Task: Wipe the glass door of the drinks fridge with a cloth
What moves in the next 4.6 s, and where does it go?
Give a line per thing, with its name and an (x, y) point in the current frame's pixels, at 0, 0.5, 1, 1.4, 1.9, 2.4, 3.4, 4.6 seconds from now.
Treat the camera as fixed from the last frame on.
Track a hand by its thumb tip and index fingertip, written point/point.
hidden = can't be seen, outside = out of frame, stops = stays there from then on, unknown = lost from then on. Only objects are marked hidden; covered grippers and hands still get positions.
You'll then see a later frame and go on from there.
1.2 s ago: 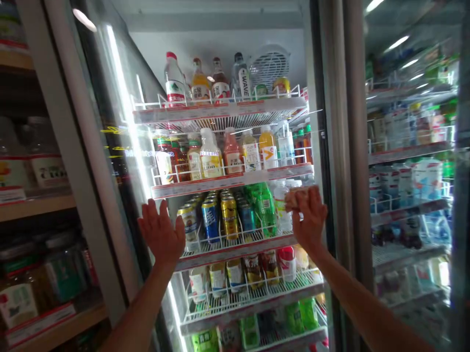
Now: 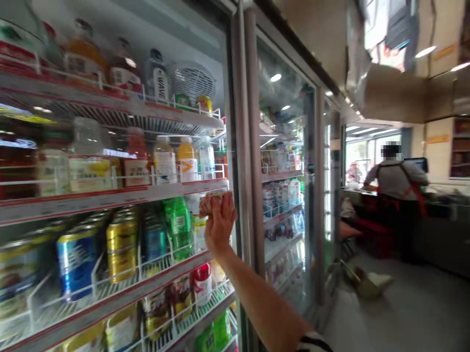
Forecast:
patterned cleaning cloth: (212, 204) (168, 237) (141, 227) (117, 206) outside outside outside (99, 147)
right hand: (205, 225)/(206, 206) (181, 235)/(170, 221) (147, 244)/(130, 228) (141, 231)/(129, 200) (192, 186)/(194, 167) (195, 185)/(195, 169) (198, 192)/(195, 175) (200, 191)/(201, 172)

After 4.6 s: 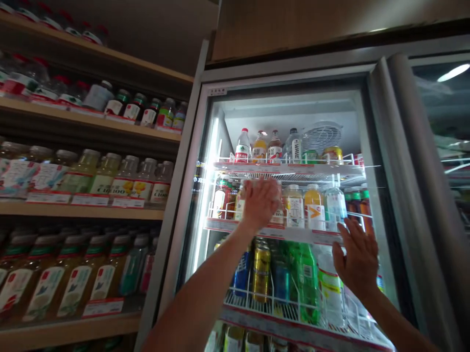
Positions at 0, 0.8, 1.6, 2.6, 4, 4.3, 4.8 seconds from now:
patterned cleaning cloth: (266, 196) (282, 200) (252, 207) (242, 228) (272, 222) (272, 220) (277, 190)
left hand: (275, 202)/(274, 185) (298, 210)/(292, 188) (268, 213)/(264, 194) (257, 238)/(254, 217) (282, 244)/(282, 225) (273, 234)/(269, 212) (248, 244)/(237, 219)
right hand: (334, 242)/(338, 223) (335, 240)/(337, 223) (333, 241)/(332, 222) (333, 243)/(333, 223) (336, 244)/(334, 225) (296, 243)/(287, 224) (293, 211)/(281, 195)

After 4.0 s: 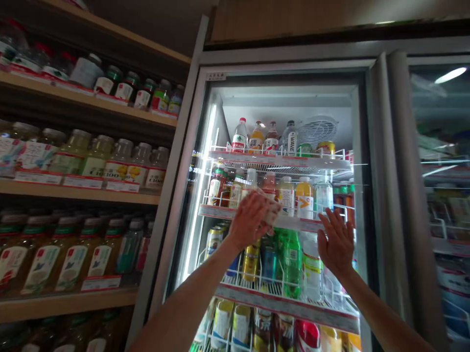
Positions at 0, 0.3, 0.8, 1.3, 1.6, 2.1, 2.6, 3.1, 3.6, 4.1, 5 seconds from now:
patterned cleaning cloth: (264, 208) (265, 207) (271, 180) (296, 186) (297, 196) (328, 213) (349, 225) (326, 230) (286, 257) (272, 276) (308, 291)
left hand: (272, 229)/(273, 211) (265, 220)/(262, 199) (241, 228)/(232, 205) unknown
right hand: (321, 229)/(320, 212) (285, 227)/(278, 210) (285, 199)/(274, 184) (295, 210)/(290, 193) (303, 217)/(305, 197) (321, 236)/(329, 216) (317, 249)/(329, 231) (304, 257)/(315, 238) (290, 286)/(295, 263) (283, 306)/(279, 280) (302, 322)/(301, 297)

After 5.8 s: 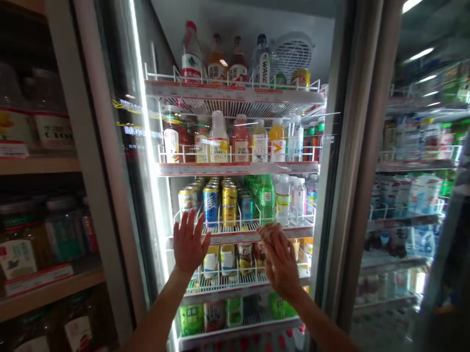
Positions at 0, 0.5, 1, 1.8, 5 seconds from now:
patterned cleaning cloth: (270, 235) (269, 195) (234, 214) (254, 207) hidden
right hand: (269, 256)/(266, 238) (254, 232)/(257, 211) (241, 242)/(233, 223) (260, 233)/(250, 219) unknown

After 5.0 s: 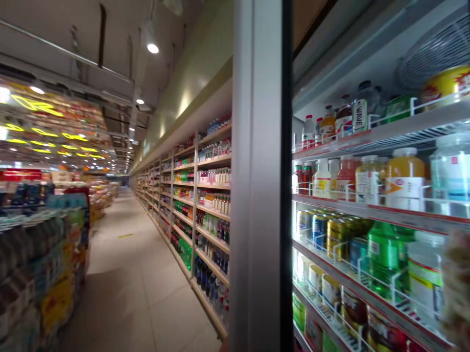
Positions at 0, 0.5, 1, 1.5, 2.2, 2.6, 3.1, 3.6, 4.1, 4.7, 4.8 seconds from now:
patterned cleaning cloth: hidden (192, 177) (194, 159) (223, 144) (256, 175) (241, 183) (231, 196) (245, 187) (255, 182) (220, 196) (215, 199)
glass fridge door: hidden hidden (213, 210) (233, 193) (242, 221) stops

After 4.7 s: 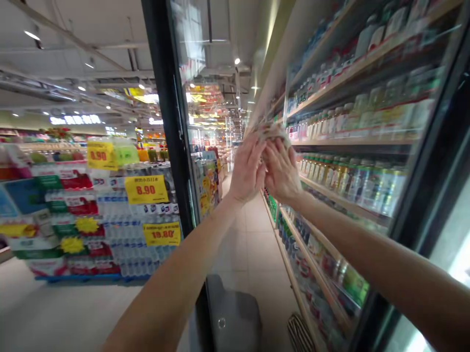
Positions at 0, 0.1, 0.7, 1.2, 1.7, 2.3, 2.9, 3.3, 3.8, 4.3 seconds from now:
patterned cleaning cloth: (271, 136) (254, 139) (249, 159) (268, 176) (235, 151) (246, 194) (249, 166) (253, 180) (226, 158) (225, 153)
left hand: (264, 162)/(267, 141) (270, 158)/(274, 135) (256, 174)/(253, 152) (262, 189)/(271, 170) (251, 168)/(248, 145) (241, 201)/(249, 185) (250, 178)/(252, 157) (248, 186)/(255, 168) (235, 172)/(230, 150) (238, 166)/(228, 142)
right hand: (264, 171)/(262, 146) (268, 170)/(266, 142) (295, 163)/(302, 139) (298, 165)/(302, 143) (297, 168)/(302, 143) (296, 168)/(299, 145) (297, 168)/(301, 146) (298, 169)/(301, 146) stops

